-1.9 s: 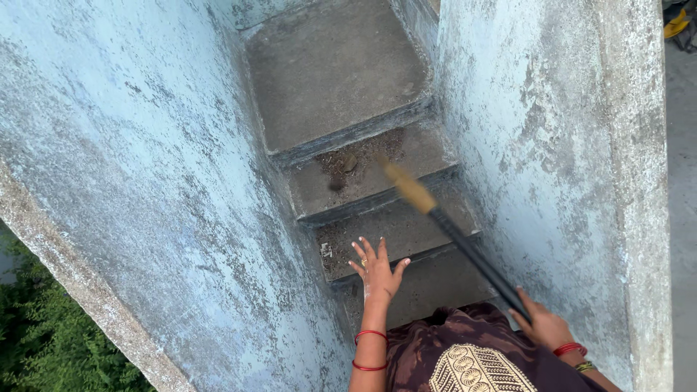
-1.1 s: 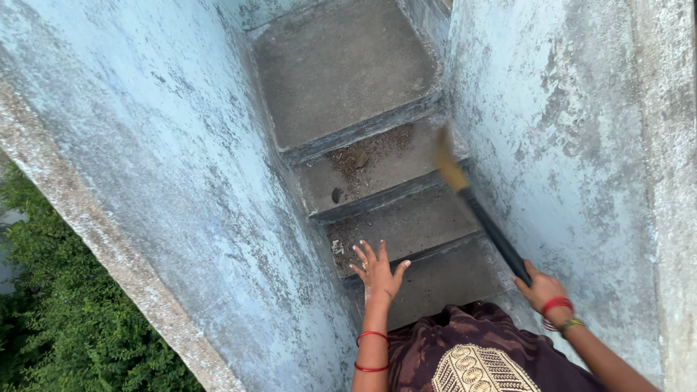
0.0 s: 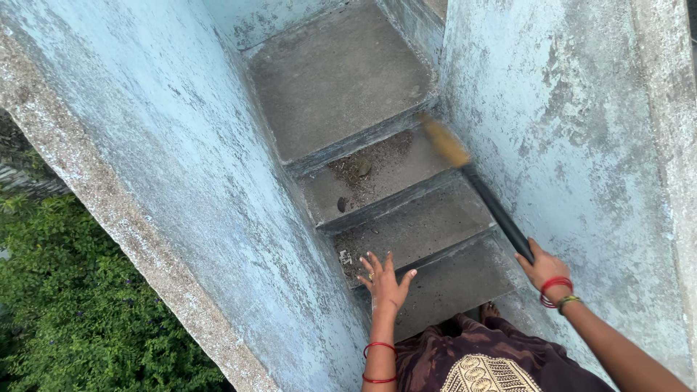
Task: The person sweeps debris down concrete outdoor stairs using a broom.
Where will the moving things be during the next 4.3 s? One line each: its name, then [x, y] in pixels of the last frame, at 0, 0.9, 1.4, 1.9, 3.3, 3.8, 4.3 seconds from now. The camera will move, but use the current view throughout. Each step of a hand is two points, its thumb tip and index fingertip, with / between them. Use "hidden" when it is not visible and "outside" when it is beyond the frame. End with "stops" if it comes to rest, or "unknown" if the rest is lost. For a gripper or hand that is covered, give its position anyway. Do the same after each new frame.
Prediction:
grass broom with black handle: [478, 185] [479, 205] [476, 180] [445, 184] [363, 217] [353, 220] [342, 218]
left hand: [416, 271]/[388, 254] [423, 266]/[393, 252] [423, 271]/[392, 261] [428, 279]/[395, 273] [425, 300]/[393, 297] [387, 297]/[361, 288] [363, 298]/[339, 270]
right hand: [509, 252]/[522, 235] [505, 275]/[515, 250] [500, 243]/[510, 216] [485, 248]/[489, 219] [403, 255]/[399, 228] [382, 255]/[382, 235] [371, 255]/[376, 230]

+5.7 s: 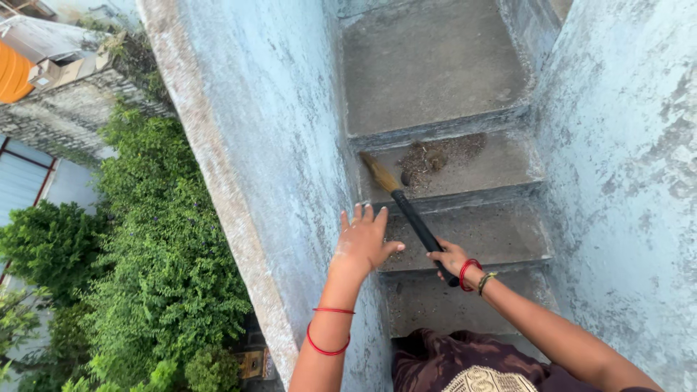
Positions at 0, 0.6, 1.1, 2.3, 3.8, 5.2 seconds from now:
grass broom with black handle: [409, 213] [412, 230] [437, 214] [478, 187] [468, 217] [444, 221]
left hand: [403, 248]/[380, 207] [392, 258]/[370, 215] [384, 252]/[363, 210] stops
right hand: [430, 255]/[437, 236] [448, 294]/[452, 265] [482, 292]/[491, 261] [552, 238]/[541, 211] [572, 264]/[550, 240] [505, 278]/[501, 251]

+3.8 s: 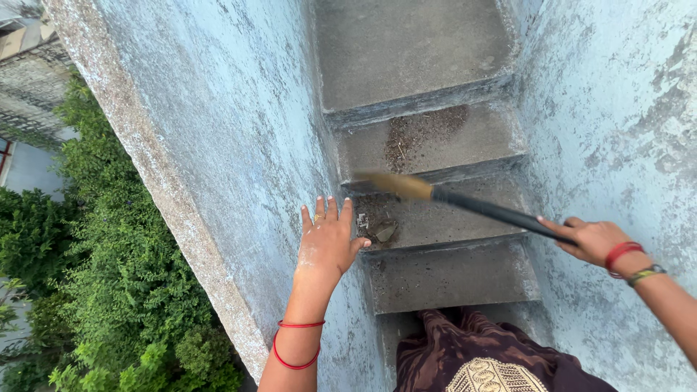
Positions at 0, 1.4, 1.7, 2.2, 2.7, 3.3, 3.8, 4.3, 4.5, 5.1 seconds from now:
grass broom with black handle: [455, 200] [431, 205] [405, 226] [426, 204] [395, 189] [364, 192] [374, 191] [394, 190] [363, 198] [369, 209]
left hand: [369, 243]/[345, 198] [371, 244]/[347, 198] [372, 244]/[349, 198] [376, 244]/[353, 199] [387, 252]/[367, 204] [391, 256]/[373, 207] [391, 254]/[371, 206] [391, 256]/[371, 207] [390, 254]/[371, 206] [384, 254]/[364, 207]
right hand: [560, 245]/[538, 222] [492, 261]/[488, 233] [466, 291]/[467, 261] [443, 272]/[455, 250] [410, 241]/[417, 231] [390, 248]/[391, 240] [392, 261]/[400, 253] [398, 261]/[411, 254] [399, 259]/[404, 263] [413, 286]/[424, 263]

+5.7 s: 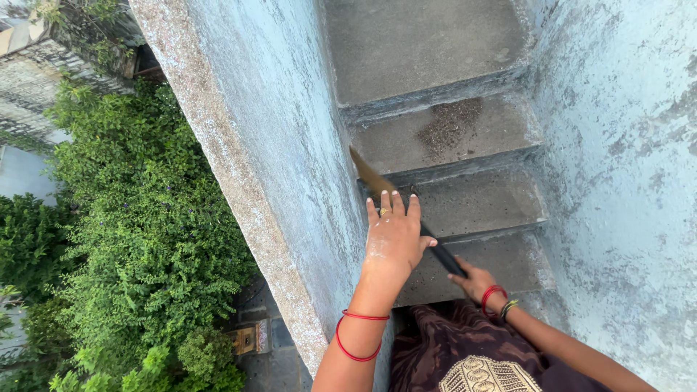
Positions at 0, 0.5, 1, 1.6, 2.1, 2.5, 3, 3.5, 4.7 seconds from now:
grass broom with black handle: [401, 205] [388, 194] [395, 188] [392, 214] [437, 209] [419, 197] [421, 189] [406, 221] [406, 208]
left hand: [435, 242]/[411, 195] [435, 243]/[412, 195] [436, 241]/[413, 194] [436, 243]/[412, 195] [437, 242]/[413, 196] [437, 244]/[413, 197] [436, 246]/[413, 198] [430, 244]/[404, 199] [420, 237]/[391, 193]
right hand: [451, 276]/[459, 254] [430, 250]/[439, 229] [428, 249]/[437, 239] [439, 282]/[446, 254] [471, 292]/[484, 264] [438, 255]/[448, 237] [444, 240]/[452, 221] [450, 276]/[457, 250] [453, 267]/[458, 244]

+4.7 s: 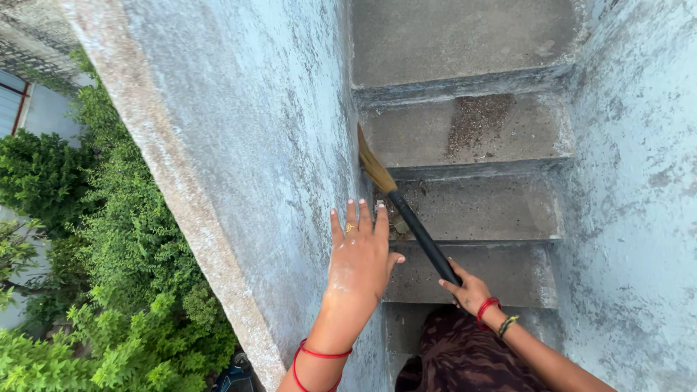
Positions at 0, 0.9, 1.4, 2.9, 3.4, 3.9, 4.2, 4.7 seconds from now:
grass broom with black handle: [404, 210] [460, 215] [462, 200] [573, 221] [560, 219] [576, 209] [545, 208] [558, 214]
left hand: [402, 259]/[378, 206] [396, 265]/[376, 209] [395, 263]/[373, 209] [396, 265]/[376, 209] [410, 276]/[392, 219] [404, 270]/[386, 216] [399, 268]/[378, 214] [390, 259]/[368, 205]
right hand: [443, 282]/[454, 257] [478, 311]/[498, 283] [447, 268]/[464, 250] [553, 298]/[578, 284] [542, 281]/[560, 273] [556, 284]/[582, 269] [549, 288]/[572, 266] [572, 313]/[595, 287]

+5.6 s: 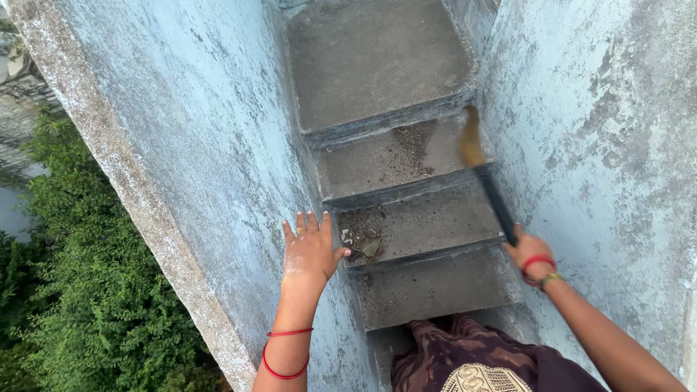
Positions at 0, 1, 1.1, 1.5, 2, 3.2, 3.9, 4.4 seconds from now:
grass broom with black handle: [487, 183] [424, 182] [427, 182] [485, 195] [477, 213] [490, 187] [481, 190] [431, 190]
right hand: [503, 244]/[515, 223] [465, 234]/[470, 210] [475, 243]/[480, 217] [503, 262]/[514, 239] [513, 298]/[522, 268] [492, 254]/[509, 232] [506, 264]/[519, 239] [452, 247]/[462, 223]

